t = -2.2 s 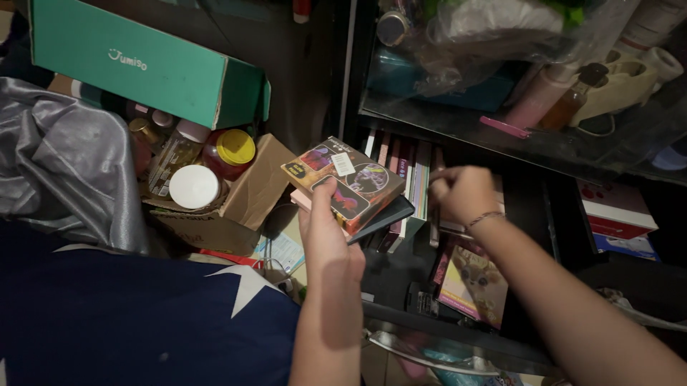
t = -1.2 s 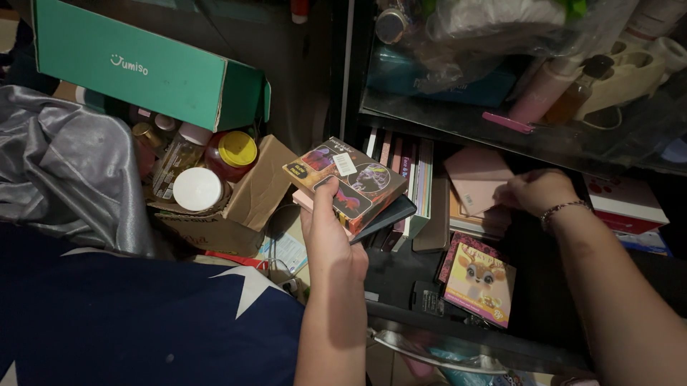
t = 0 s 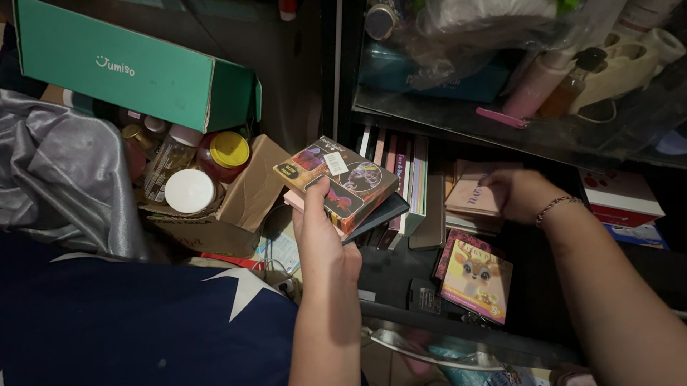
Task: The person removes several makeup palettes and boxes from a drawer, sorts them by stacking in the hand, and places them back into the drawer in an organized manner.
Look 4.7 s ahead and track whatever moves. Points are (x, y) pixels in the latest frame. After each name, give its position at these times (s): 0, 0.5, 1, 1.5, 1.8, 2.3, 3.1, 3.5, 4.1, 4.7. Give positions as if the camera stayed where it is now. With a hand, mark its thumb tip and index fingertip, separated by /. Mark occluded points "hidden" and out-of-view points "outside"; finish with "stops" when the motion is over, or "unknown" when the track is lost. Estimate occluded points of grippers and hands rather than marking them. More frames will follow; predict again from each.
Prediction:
colorful printed makeup box with white sticker: (337, 182) (336, 183) (334, 183) (334, 182) (336, 181) (335, 183) (379, 184) (415, 197) (479, 188) (479, 186)
peach square palette with lettering: (309, 206) (308, 206) (307, 206) (307, 205) (308, 204) (307, 207) (344, 200) (378, 209) (374, 195) (374, 195)
black contour cream palette: (375, 216) (373, 215) (373, 215) (373, 214) (374, 213) (374, 216) (361, 187) (355, 175) (348, 178) (349, 176)
left hand: (324, 180)/(313, 180) (326, 179)/(314, 180) (324, 178)/(313, 181) (325, 177)/(314, 178) (324, 178)/(315, 179) (325, 180)/(316, 183) (384, 176)/(351, 170) (380, 188)/(351, 176) (352, 179)/(326, 174) (351, 179)/(327, 174)
right hand: (502, 211)/(482, 185) (469, 220)/(464, 183) (466, 209)/(449, 191) (443, 215)/(448, 219) (429, 218)/(425, 219) (418, 260)/(431, 192) (437, 171)/(424, 171) (422, 183)/(411, 191) (494, 184)/(505, 176) (470, 214)/(462, 175)

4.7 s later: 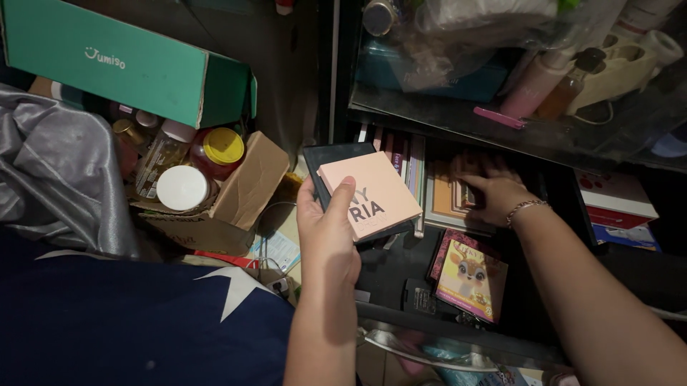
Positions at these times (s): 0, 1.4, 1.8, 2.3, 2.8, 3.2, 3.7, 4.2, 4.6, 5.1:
colorful printed makeup box with white sticker: (476, 187) (490, 176) (490, 176) (490, 176) (490, 176) (490, 176) (490, 176) (476, 180) (486, 179) (487, 181)
peach square palette with lettering: (370, 194) (408, 199) (397, 194) (364, 192) (388, 222) (393, 235) (384, 237) (385, 238) (412, 246) (423, 220)
black contour cream palette: (346, 175) (383, 165) (416, 173) (435, 193) (414, 187) (405, 198) (406, 204) (408, 207) (438, 213) (439, 201)
left hand: (347, 178)/(323, 172) (410, 195)/(368, 178) (381, 184)/(370, 174) (357, 183)/(331, 168) (381, 188)/(380, 184) (404, 200)/(397, 215) (392, 202)/(392, 234) (395, 202)/(374, 238) (416, 203)/(391, 234) (430, 178)/(410, 182)
right hand: (466, 214)/(459, 175) (416, 169)/(403, 173) (431, 163)/(417, 167) (445, 165)/(433, 175) (424, 170)/(415, 175) (421, 194)/(417, 159) (451, 198)/(437, 203) (453, 212)/(445, 203) (463, 215)/(456, 166) (454, 207)/(463, 163)

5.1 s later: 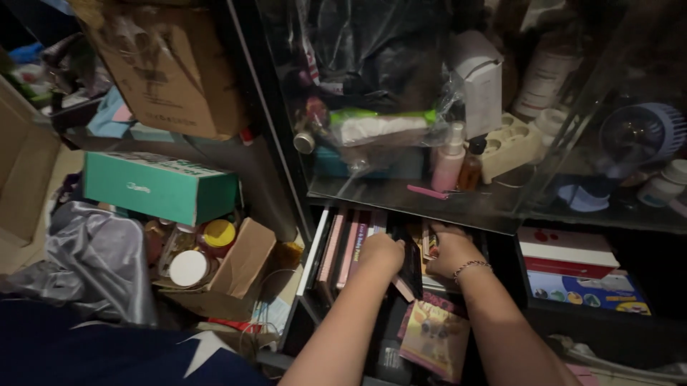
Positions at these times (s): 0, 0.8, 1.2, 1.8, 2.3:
peach square palette with lettering: (399, 281) (379, 262) (293, 289) (315, 271) (321, 270)
left hand: (400, 242)/(387, 246) (379, 244)/(382, 232) (280, 277)/(285, 266) (299, 261)/(302, 252) (301, 259)/(303, 251)
right hand: (424, 267)/(432, 225) (433, 266)/(418, 249) (434, 289)/(409, 262) (436, 280)/(413, 254) (445, 275)/(427, 239)

